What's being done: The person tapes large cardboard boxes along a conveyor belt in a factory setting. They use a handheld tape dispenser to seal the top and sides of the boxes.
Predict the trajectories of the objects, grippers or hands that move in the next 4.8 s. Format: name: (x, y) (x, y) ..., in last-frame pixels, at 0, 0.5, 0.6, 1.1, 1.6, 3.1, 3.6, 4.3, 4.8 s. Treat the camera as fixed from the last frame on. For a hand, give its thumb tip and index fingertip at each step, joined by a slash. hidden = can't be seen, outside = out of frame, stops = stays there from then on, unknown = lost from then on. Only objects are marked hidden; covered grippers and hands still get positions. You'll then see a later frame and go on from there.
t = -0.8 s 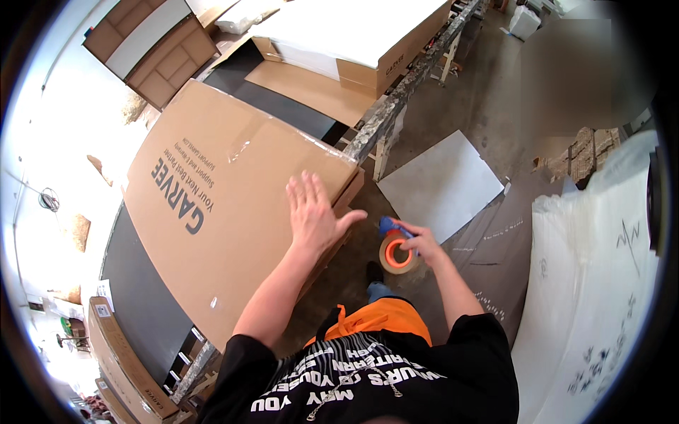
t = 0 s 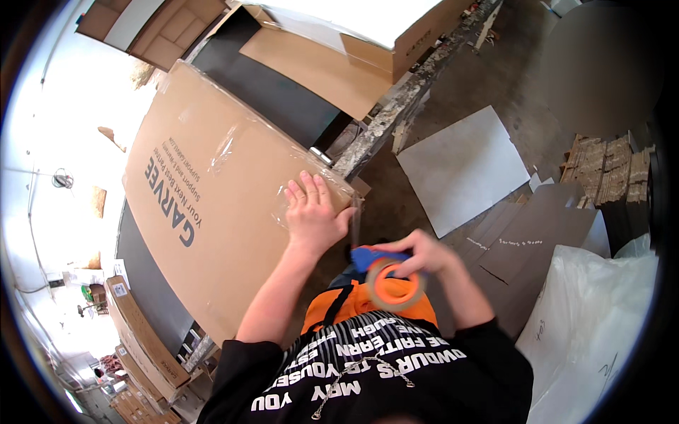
blue and orange tape dispenser: (389, 276) (323, 279) (323, 279) (262, 337) (224, 341) (281, 354) (359, 291) (339, 170) (336, 274)
left hand: (351, 210)/(314, 175) (341, 230)/(335, 219) (347, 226)/(340, 214) (294, 275)/(292, 261) (239, 333)/(244, 324) (233, 337)/(245, 330) (347, 225)/(327, 164) (344, 247)/(313, 181) (328, 229)/(318, 205)
right hand: (399, 276)/(374, 249) (332, 284)/(334, 249) (331, 284)/(334, 250) (267, 343)/(270, 316) (225, 348)/(232, 331) (282, 361)/(278, 344) (361, 299)/(377, 278) (348, 171)/(325, 157) (335, 274)/(321, 265)

